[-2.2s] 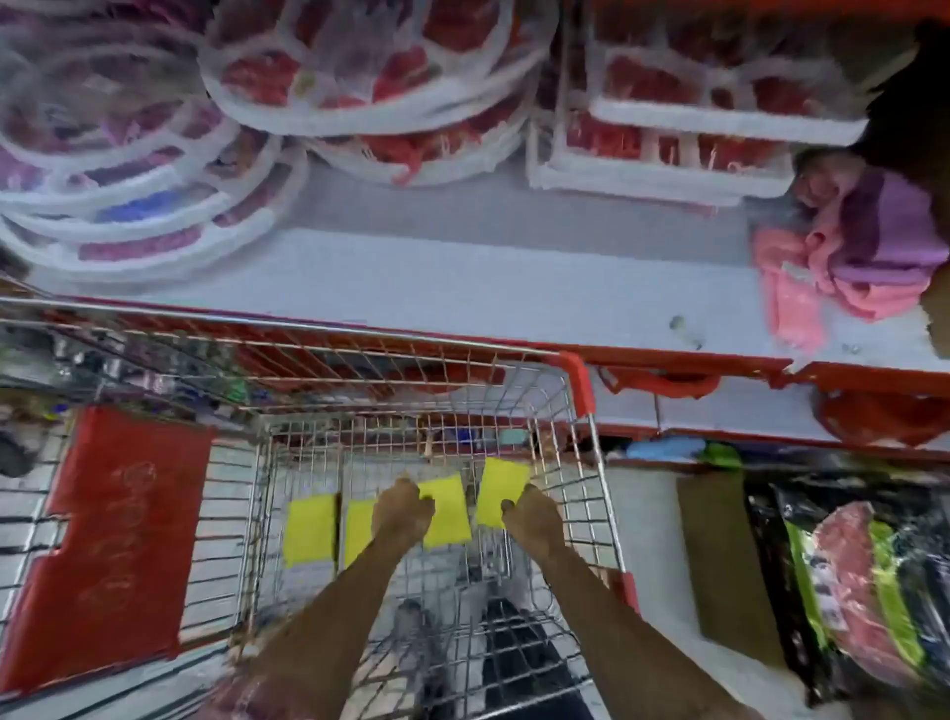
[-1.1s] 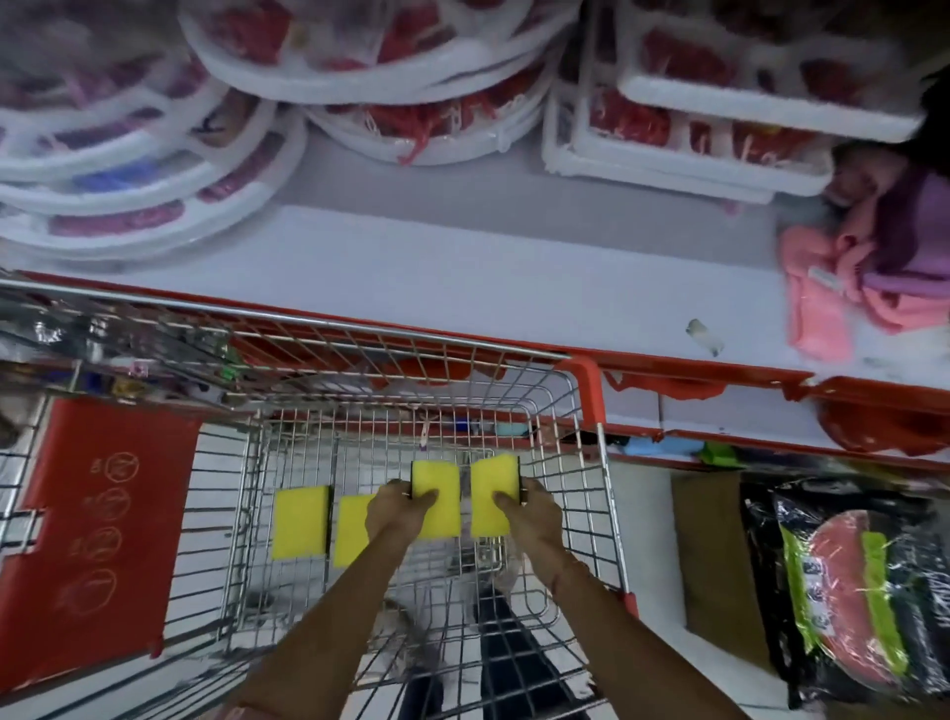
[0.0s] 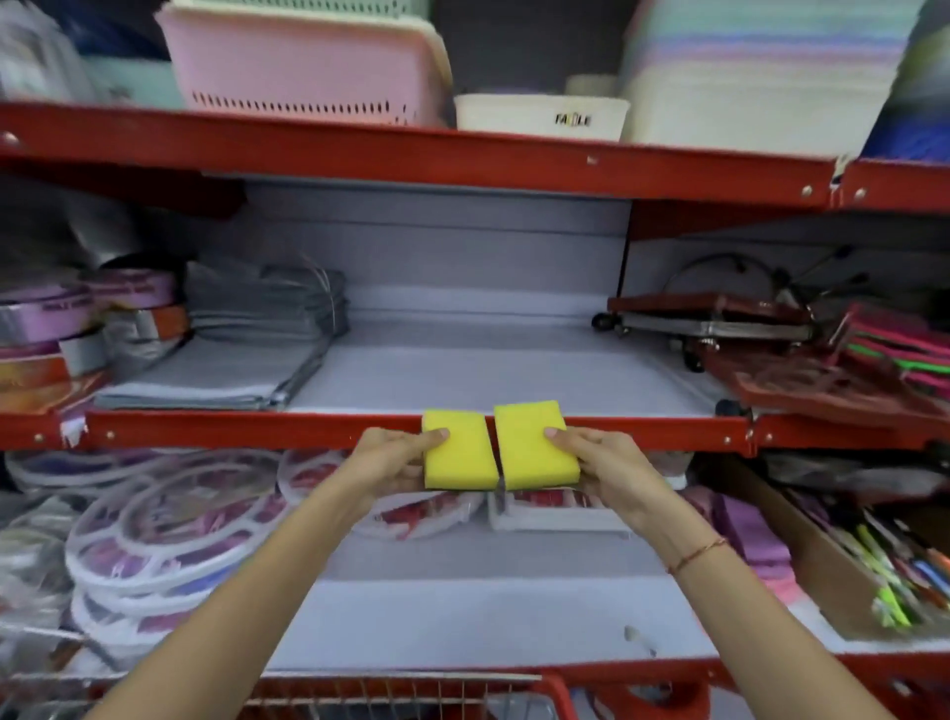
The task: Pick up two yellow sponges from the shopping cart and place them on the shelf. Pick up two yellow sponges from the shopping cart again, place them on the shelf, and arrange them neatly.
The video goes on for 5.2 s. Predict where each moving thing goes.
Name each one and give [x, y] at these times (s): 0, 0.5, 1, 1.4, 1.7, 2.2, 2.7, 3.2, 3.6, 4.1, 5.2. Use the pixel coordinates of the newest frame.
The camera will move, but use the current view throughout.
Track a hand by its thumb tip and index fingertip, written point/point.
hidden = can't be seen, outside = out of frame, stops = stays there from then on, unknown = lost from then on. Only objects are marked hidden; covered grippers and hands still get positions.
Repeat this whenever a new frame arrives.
yellow sponge: [459, 450] [447, 381] [442, 394] stops
yellow sponge: [536, 444] [508, 375] [503, 394] stops
yellow sponge: outside outside outside outside outside outside outside outside outside outside [455, 552]
yellow sponge: outside outside outside outside outside outside outside outside outside outside [540, 572]
left hand: [448, 437]/[440, 452] [444, 363]/[417, 376] [439, 376]/[416, 390] [417, 376]/[420, 380] [401, 445]/[413, 449] [403, 588]/[414, 589] outside outside outside outside [446, 535]/[436, 541]
right hand: [547, 434]/[539, 436] [510, 361]/[521, 373] [507, 376]/[525, 388] [499, 387]/[502, 382] [477, 453]/[472, 449] [450, 595]/[444, 593] outside outside outside outside [554, 541]/[553, 550]

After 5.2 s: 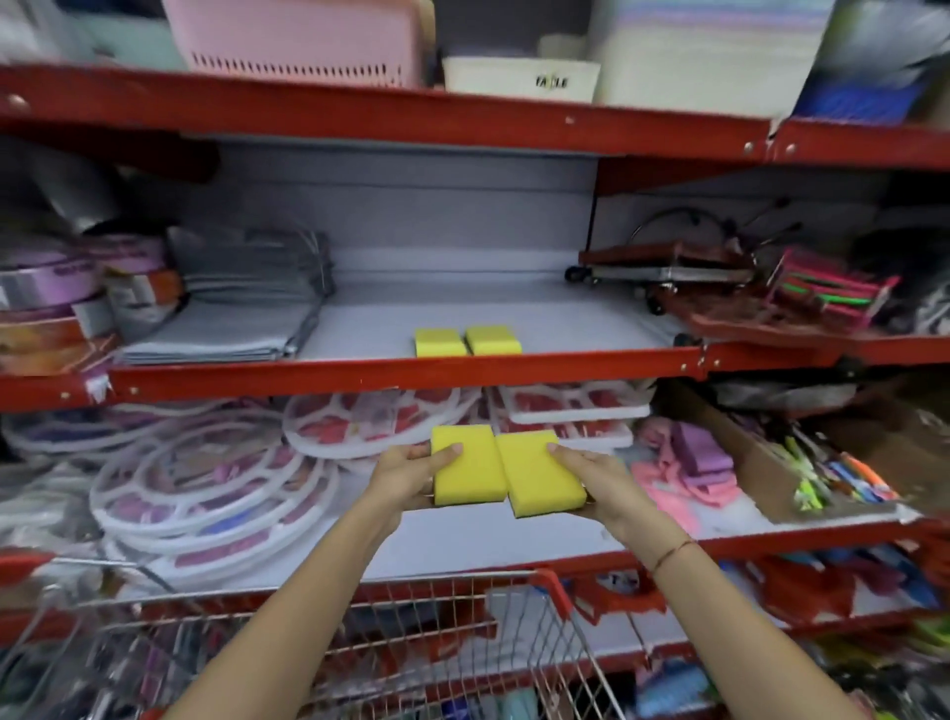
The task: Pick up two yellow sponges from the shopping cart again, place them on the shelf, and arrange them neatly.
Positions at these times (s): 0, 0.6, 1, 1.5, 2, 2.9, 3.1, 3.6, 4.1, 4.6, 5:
yellow sponge: [468, 463] [507, 336] [547, 320] [554, 337] [551, 338] [551, 338] [551, 338] [547, 337] [537, 340] stops
yellow sponge: [539, 472] [578, 338] [598, 314] [601, 331] [598, 333] [598, 333] [598, 333] [598, 333] [598, 333] [592, 333] [587, 337]
left hand: [462, 447]/[451, 456] [497, 329]/[488, 328] [546, 307]/[512, 290] [550, 313]/[533, 304] [458, 318]/[446, 305] [464, 340]/[457, 330] [462, 341]/[456, 330] [490, 330]/[479, 314] [490, 340]/[487, 327] stops
right hand: [549, 447]/[547, 457] [591, 330]/[588, 332] [609, 307]/[616, 304] [608, 323]/[616, 328] [489, 324]/[486, 309] [491, 342]/[491, 347] [489, 343]/[486, 350] [533, 317]/[533, 341] [536, 340]/[534, 346] [584, 317]/[577, 331] [591, 331]/[589, 344]

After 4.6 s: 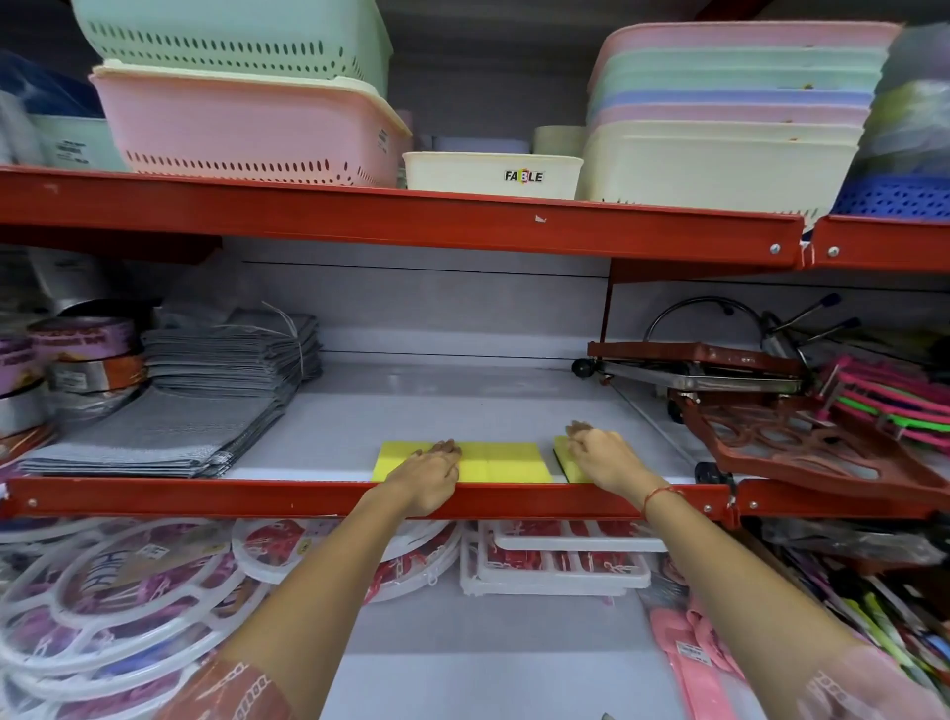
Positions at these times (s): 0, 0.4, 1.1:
right hand: [574, 439]/[568, 453] [583, 457]/[583, 471] [544, 463]/[548, 447]

